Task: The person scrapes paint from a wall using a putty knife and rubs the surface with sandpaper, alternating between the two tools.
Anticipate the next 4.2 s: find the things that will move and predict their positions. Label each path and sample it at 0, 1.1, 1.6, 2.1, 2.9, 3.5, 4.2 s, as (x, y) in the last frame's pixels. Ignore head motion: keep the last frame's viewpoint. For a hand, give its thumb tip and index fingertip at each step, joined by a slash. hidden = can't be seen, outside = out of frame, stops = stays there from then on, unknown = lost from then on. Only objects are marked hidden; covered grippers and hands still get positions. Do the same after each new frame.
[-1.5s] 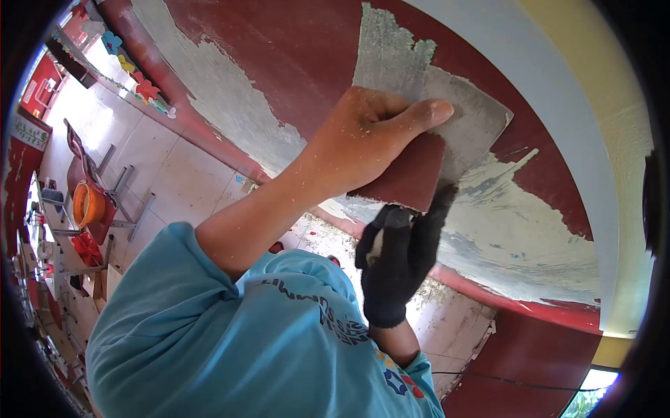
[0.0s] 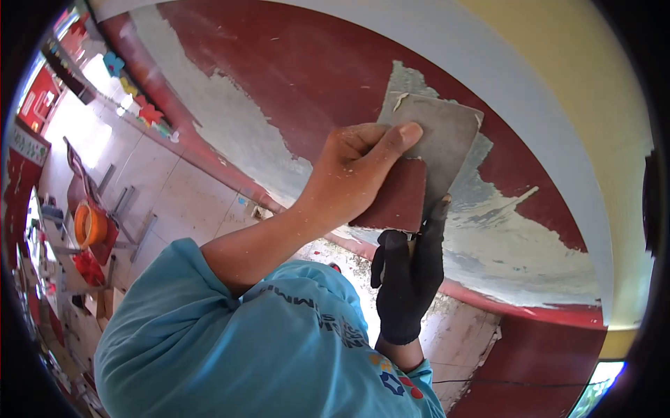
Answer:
metal putty knife: (438, 169) (434, 179) (439, 179) (437, 166) (426, 168) stops
reddish-brown sandpaper piece: (396, 199) (393, 218) (398, 222) (392, 219) (384, 212) (385, 220) (380, 217)
left hand: (411, 136)/(406, 175) (399, 146)/(402, 191) (393, 137)/(419, 178) (394, 137)/(416, 180) (388, 139)/(398, 185) (395, 155)/(391, 198) (386, 143)/(386, 190)
right hand: (388, 247)/(429, 208) (399, 266)/(417, 220) (429, 248)/(452, 199) (432, 242)/(450, 200) (417, 239)/(428, 201) (415, 246)/(413, 226) (409, 246)/(405, 228)

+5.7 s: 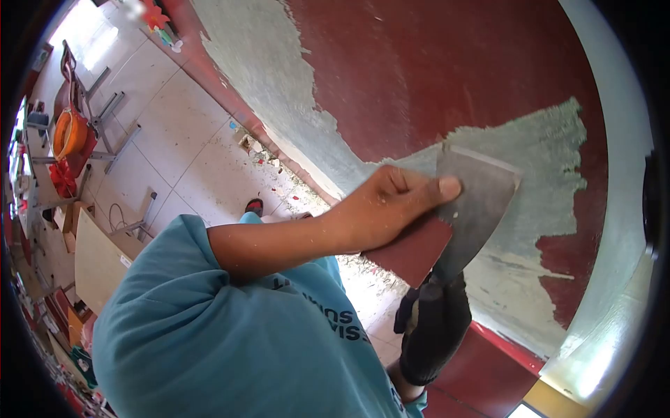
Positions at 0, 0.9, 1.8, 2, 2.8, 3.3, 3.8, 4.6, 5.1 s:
metal putty knife: (471, 219) (450, 183) (374, 244) (367, 245) (383, 264) (437, 228) (406, 236) (445, 237) (438, 230)
reddish-brown sandpaper piece: (414, 251) (402, 207) (289, 209) (274, 224) (320, 255) (304, 241) (300, 248) (395, 264) (393, 262)
left hand: (456, 174)/(423, 216) (430, 135)/(425, 177) (318, 166)/(324, 170) (310, 175)/(316, 187) (372, 227)/(370, 215) (335, 183)/(334, 185) (337, 201)/(333, 207) (439, 194)/(432, 230) (431, 190)/(428, 230)
right hand: (430, 276)/(432, 248) (422, 241)/(413, 229) (367, 293)/(353, 277) (358, 297)/(345, 275) (378, 317)/(366, 298) (415, 287)/(421, 266) (408, 287)/(418, 263) (418, 287)/(446, 257) (410, 281)/(438, 255)

